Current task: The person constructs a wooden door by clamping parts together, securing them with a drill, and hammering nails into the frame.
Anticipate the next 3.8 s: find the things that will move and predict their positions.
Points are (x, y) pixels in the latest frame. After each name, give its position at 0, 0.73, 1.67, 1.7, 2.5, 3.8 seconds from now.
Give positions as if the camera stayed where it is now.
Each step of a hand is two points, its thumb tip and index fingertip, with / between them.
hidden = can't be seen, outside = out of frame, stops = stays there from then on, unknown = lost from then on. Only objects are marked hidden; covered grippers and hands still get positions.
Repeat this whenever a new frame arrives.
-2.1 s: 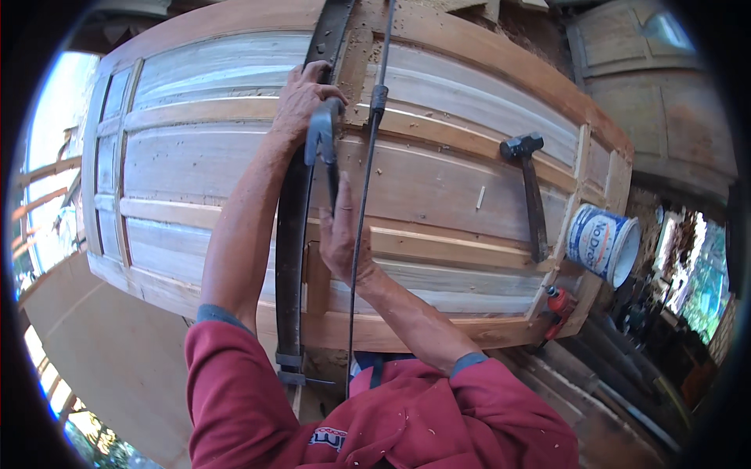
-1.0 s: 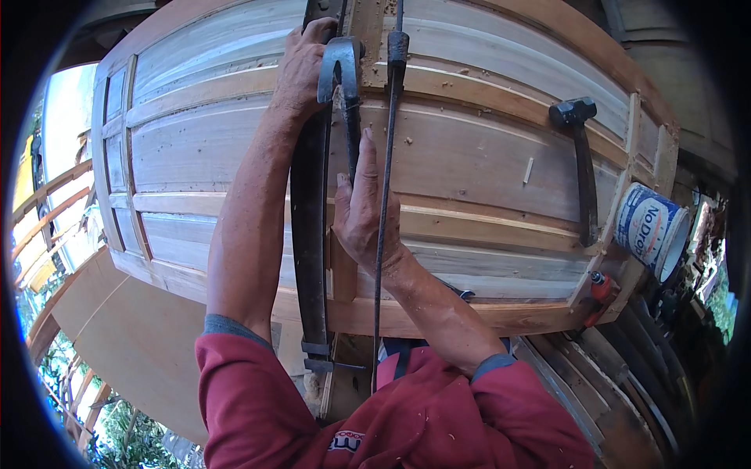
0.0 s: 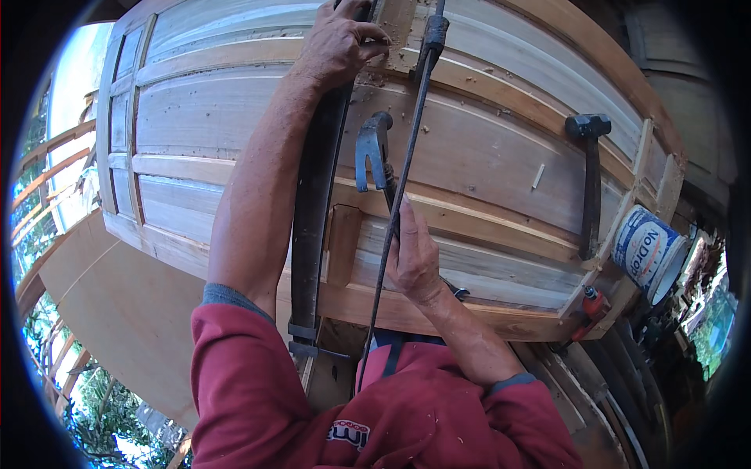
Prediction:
claw hammer with dark handle: (390, 191) (389, 183) (395, 107) (395, 107) (397, 104) (427, 109)
left hand: (385, 50)/(383, 40) (383, 47)/(384, 37) (368, 50)/(382, 34) (369, 51)/(383, 35) (376, 36)/(382, 13) (358, 3)/outside
right hand: (393, 233)/(409, 191) (388, 222)/(406, 181) (378, 161)/(413, 113) (379, 159)/(415, 111) (388, 155)/(418, 109) (402, 143)/(429, 95)

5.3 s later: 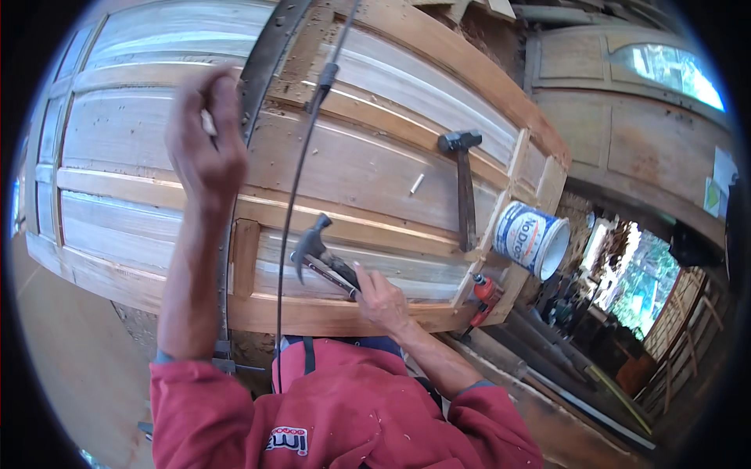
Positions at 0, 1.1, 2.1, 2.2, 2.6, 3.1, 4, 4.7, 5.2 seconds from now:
claw hammer with dark handle: (339, 267) (423, 278) (379, 214) (368, 172) (380, 164) (464, 137) (415, 21) (404, 31) (412, 45)
small wooden peg: (417, 183) (426, 132) hidden hidden hidden hidden hidden hidden hidden
left hand: (274, 100)/(273, 76) (420, 141)/(410, 133) outside (326, 1)/(325, 3) outside (342, 15)/(346, 12) (319, 1)/(315, 1) stops
right hand: (361, 290)/(359, 263) (424, 302)/(430, 283) (339, 256)/(356, 216) (316, 228)/(338, 180) (332, 213)/(346, 184) (440, 179)/(442, 168) (394, 37)/(403, 31) (396, 55)/(402, 38) (402, 68)/(410, 43)

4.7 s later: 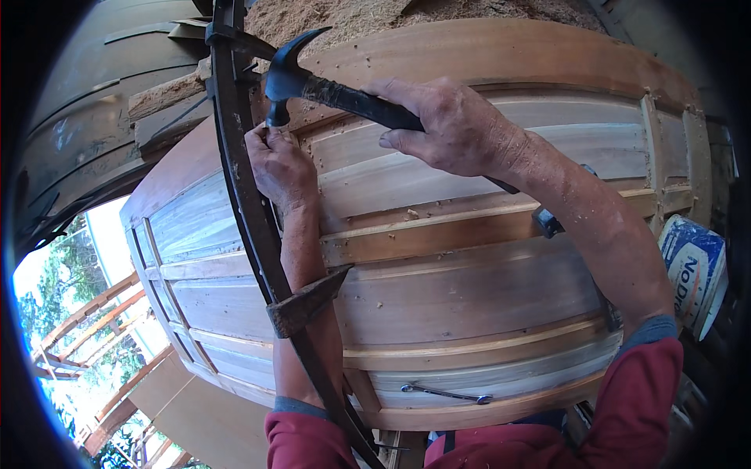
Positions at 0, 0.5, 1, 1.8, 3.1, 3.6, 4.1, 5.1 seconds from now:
claw hammer with dark handle: (364, 106) (395, 113) (388, 158) (347, 175) (347, 175) (347, 175) (309, 131) (302, 98)
thin rusty bar clamp: (287, 317) (287, 317) (287, 317) (289, 317) (284, 318) (283, 316) (269, 328) (270, 326)
left hand: (274, 124)/(275, 127) (279, 121)/(278, 127) (283, 123)/(282, 117) (309, 245)/(376, 261) (313, 242)/(371, 260) (310, 244)/(371, 255) (300, 260)/(364, 274) (305, 259)/(365, 275)
right hand: (395, 136)/(384, 103) (420, 146)/(403, 99) (347, 110)/(326, 86) (294, 102)/(294, 98) (297, 103)/(300, 99) (304, 110)/(285, 77) (382, 121)/(360, 80) (364, 67)/(364, 52)

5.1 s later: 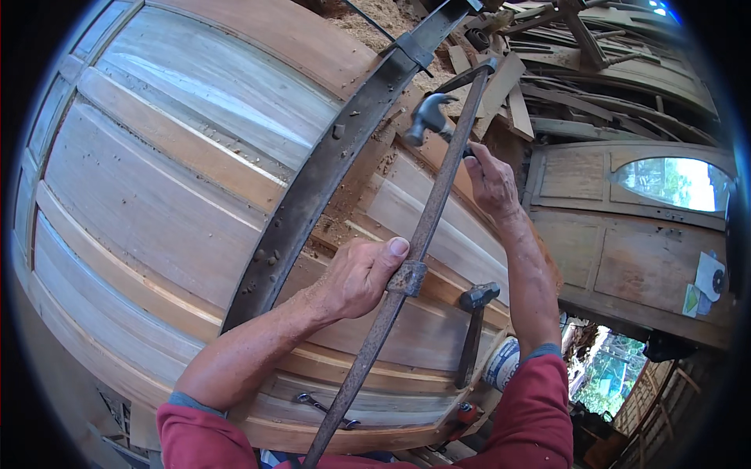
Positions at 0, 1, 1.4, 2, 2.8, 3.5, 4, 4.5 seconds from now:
claw hammer with dark handle: (462, 148) (449, 142) (449, 139) (434, 140) (485, 251) (426, 190) (452, 141) (443, 154)
thin rusty bar clamp: (406, 279) (413, 280) (415, 280) (415, 277) (399, 273) (371, 248) (381, 252) (387, 259)
left hand: (398, 238)/(392, 275) (409, 241)/(397, 275) (410, 243)/(403, 274) (412, 241)/(408, 272) (384, 249)/(378, 233) (312, 451)/(298, 443) (313, 453)/(298, 448) (313, 456)/(299, 452)
right hand: (466, 157)/(469, 148) (461, 154)/(461, 142) (458, 160)/(456, 151) (460, 160)/(456, 149) (484, 256)/(478, 257) (422, 178)/(417, 171) (443, 150)/(446, 143) (438, 153)/(445, 151)

